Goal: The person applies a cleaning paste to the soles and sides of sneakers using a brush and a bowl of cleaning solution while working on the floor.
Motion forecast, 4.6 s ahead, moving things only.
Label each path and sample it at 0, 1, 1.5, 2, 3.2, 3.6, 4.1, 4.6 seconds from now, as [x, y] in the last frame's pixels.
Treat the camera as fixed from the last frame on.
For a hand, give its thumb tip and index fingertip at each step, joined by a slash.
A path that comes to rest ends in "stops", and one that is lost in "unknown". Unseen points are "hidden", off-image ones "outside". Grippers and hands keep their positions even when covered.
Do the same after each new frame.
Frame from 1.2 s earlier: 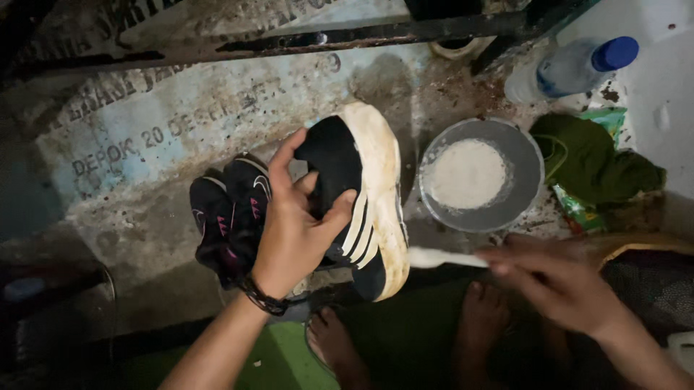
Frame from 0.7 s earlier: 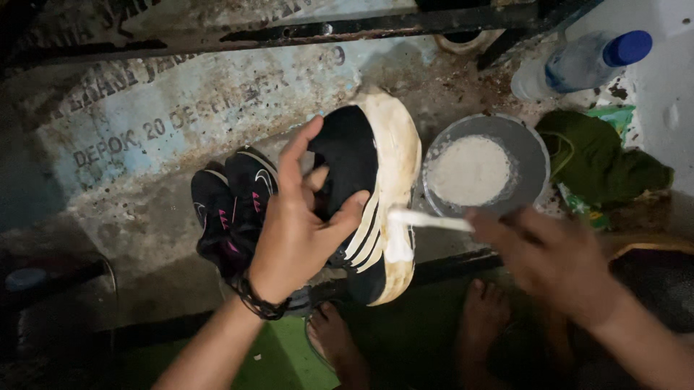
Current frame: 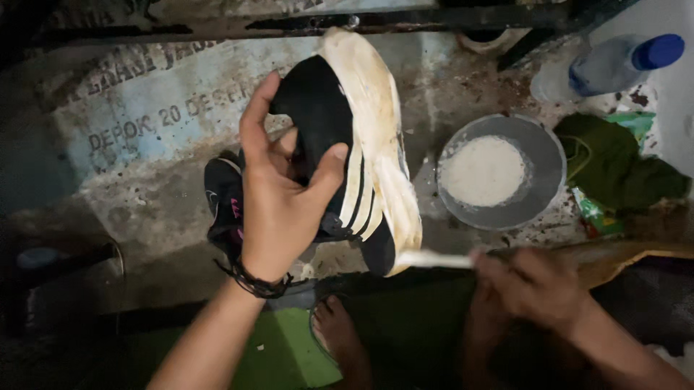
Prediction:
black sneaker with white stripes: [349, 152] [304, 160] [351, 80] outside [407, 41] stops
white toothbrush: [439, 260] [432, 280] [515, 247] [500, 239] [483, 213] [407, 255] [375, 264] [373, 307]
black and pink sneaker: [283, 224] [283, 224] [283, 224] [283, 224] [299, 178] [340, 180] [371, 194] [370, 196]
left hand: [338, 156]/[276, 87] [271, 149]/[208, 98] [354, 131]/[402, 136] [384, 70]/[415, 51] [281, 227]/[277, 207] [296, 209]/[318, 199] [323, 223]/[341, 214] [324, 221]/[347, 212]
right hand: [498, 272]/[475, 261] [487, 282]/[469, 276] [559, 272]/[554, 255] [552, 276]/[534, 249] [519, 237]/[501, 226] [461, 278]/[431, 255] [439, 291]/[415, 277] [438, 302]/[403, 301]

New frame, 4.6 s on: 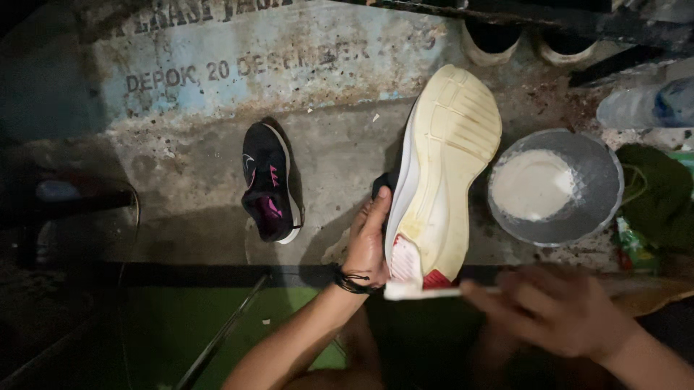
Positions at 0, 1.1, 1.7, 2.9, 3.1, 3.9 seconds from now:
white toothbrush: [429, 292] [532, 225] [534, 222] [449, 280] [481, 242] [529, 212]
black and pink sneaker: [439, 182] [446, 189] [434, 197] [443, 210] [442, 206] [429, 200]
left hand: [388, 198]/[409, 194] [395, 204]/[410, 197] [395, 202]/[399, 210] [398, 220]/[413, 227] [395, 218]/[404, 231] [392, 203]/[400, 211]
right hand: [500, 298]/[468, 291] [569, 262]/[557, 252] [564, 263]/[548, 240] [511, 296]/[484, 278] [528, 287]/[511, 260] [551, 255]/[538, 228]

